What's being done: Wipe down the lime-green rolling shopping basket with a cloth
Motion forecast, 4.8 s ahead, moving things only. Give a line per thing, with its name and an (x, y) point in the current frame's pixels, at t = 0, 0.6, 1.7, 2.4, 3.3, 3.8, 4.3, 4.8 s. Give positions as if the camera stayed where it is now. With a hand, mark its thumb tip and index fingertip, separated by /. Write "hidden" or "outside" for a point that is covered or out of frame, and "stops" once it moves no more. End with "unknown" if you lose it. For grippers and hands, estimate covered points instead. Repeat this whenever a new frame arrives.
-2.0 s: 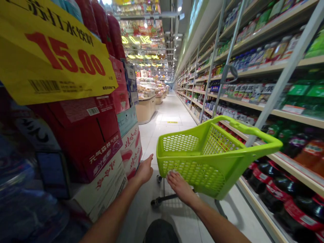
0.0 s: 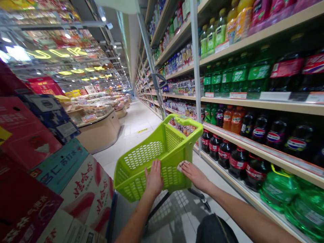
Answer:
small whitish cloth: (182, 166) (186, 131) (177, 141) (163, 167) (141, 179) (146, 178) (146, 177) (156, 171)
left hand: (159, 178)/(160, 161) (159, 178)/(158, 161) (160, 174)/(159, 161) (160, 169)/(162, 162) (146, 180)/(150, 171) (143, 185)/(147, 175) (140, 186)/(145, 175) (152, 181)/(155, 169)
right hand: (187, 169)/(179, 166) (189, 139)/(183, 134) (181, 148)/(174, 142) (183, 158)/(177, 146) (182, 159)/(177, 151) (182, 159)/(177, 151) (182, 159)/(177, 152) (180, 161)/(176, 153)

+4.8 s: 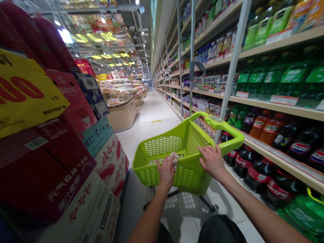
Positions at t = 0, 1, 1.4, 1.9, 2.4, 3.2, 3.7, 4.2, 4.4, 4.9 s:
small whitish cloth: (174, 160) (162, 161) (145, 163) (153, 164) (162, 164) (157, 166) (156, 165) (155, 166) (157, 166) (161, 166)
left hand: (168, 167)/(173, 158) (162, 166)/(164, 159) (147, 168)/(148, 161) (154, 165)/(154, 159) (157, 170)/(160, 160) (157, 167)/(160, 158) (156, 168)/(158, 159) (152, 170)/(155, 161) (155, 170)/(158, 161) (159, 170)/(162, 161)

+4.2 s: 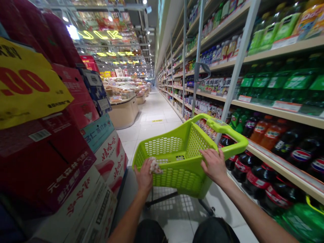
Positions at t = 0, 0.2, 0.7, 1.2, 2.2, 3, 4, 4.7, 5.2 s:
small whitish cloth: (154, 165) (156, 165) (160, 165) (147, 167) (214, 149) (229, 144) hidden (150, 164) (148, 171)
left hand: (150, 169)/(154, 160) (154, 169)/(157, 161) (158, 169)/(161, 160) (145, 171)/(148, 162) (165, 172)/(166, 159) (168, 173)/(169, 160) (164, 185)/(161, 166) (140, 192)/(138, 173) (139, 195)/(138, 177)
right hand: (203, 159)/(199, 151) (202, 159)/(198, 150) (202, 159)/(198, 151) (202, 158)/(199, 151) (214, 155)/(206, 146) (228, 151)/(219, 142) unknown

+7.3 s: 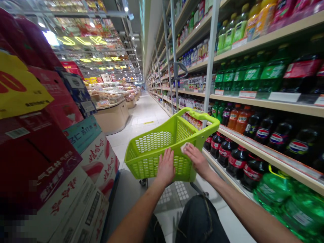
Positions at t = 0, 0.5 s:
small whitish cloth: (185, 148) (203, 132)
left hand: (173, 168)/(174, 152) (181, 164)/(182, 148)
right hand: (191, 158)/(184, 153) (206, 143)/(200, 135)

